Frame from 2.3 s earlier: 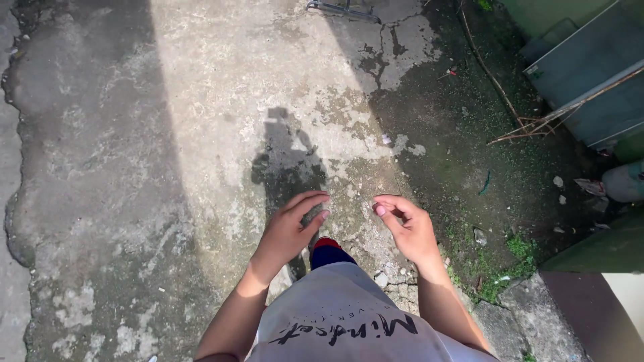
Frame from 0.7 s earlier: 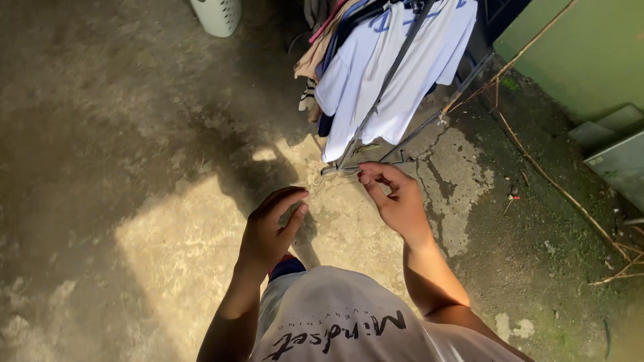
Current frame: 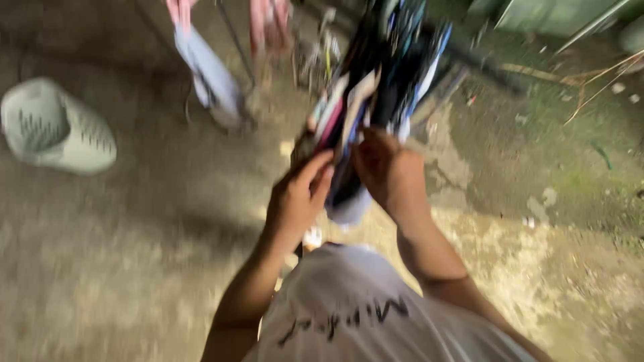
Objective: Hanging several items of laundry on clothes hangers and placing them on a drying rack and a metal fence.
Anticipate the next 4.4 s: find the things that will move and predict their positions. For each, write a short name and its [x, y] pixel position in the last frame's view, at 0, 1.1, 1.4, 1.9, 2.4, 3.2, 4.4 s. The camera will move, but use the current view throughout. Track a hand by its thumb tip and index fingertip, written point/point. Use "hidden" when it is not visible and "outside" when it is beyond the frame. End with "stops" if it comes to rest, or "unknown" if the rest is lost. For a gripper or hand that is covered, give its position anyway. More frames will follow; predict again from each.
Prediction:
gray camouflage tank top with peach trim on black hanger: hidden [311, 45] [298, 60] [322, 187] outside outside outside
left hand: [332, 178]/[331, 160] [313, 87]/[328, 84] [288, 119]/[306, 123] [344, 312]/[386, 311] outside outside outside
right hand: [353, 153]/[361, 133] [300, 87]/[316, 71] [284, 134]/[310, 108] [377, 335]/[391, 329] outside outside outside

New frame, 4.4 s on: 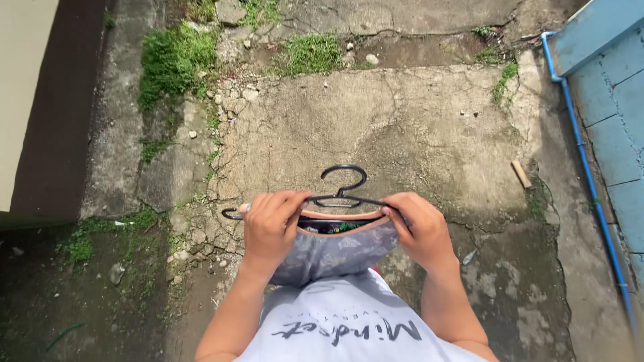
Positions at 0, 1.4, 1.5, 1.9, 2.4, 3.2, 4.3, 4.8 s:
gray camouflage tank top with peach trim on black hanger: [332, 244] outside outside outside outside outside outside outside
left hand: [302, 206]/[307, 193] outside outside outside outside outside outside outside
right hand: [388, 213]/[388, 206] outside outside outside outside outside outside outside

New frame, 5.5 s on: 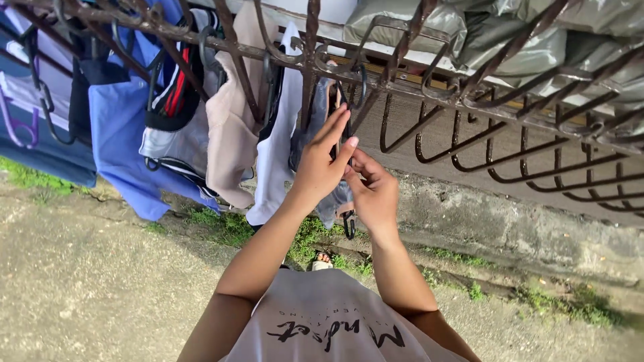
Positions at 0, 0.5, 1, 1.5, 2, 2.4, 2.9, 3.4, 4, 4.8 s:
gray camouflage tank top with peach trim on black hanger: [327, 141] [324, 158] [324, 158] hidden hidden hidden hidden hidden hidden hidden
left hand: [354, 140]/[346, 109] [298, 217]/[289, 183] outside outside outside outside outside outside outside outside
right hand: [346, 169]/[348, 148] [303, 217]/[299, 180] outside outside outside outside outside outside outside outside

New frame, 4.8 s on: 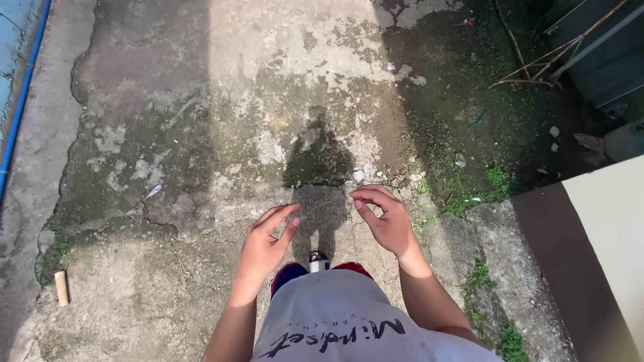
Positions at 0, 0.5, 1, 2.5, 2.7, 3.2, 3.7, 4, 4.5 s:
left hand: [297, 221]/[299, 205] outside outside outside outside outside outside outside outside
right hand: [358, 203]/[353, 195] [320, 8]/[317, 7] outside outside outside outside outside outside outside

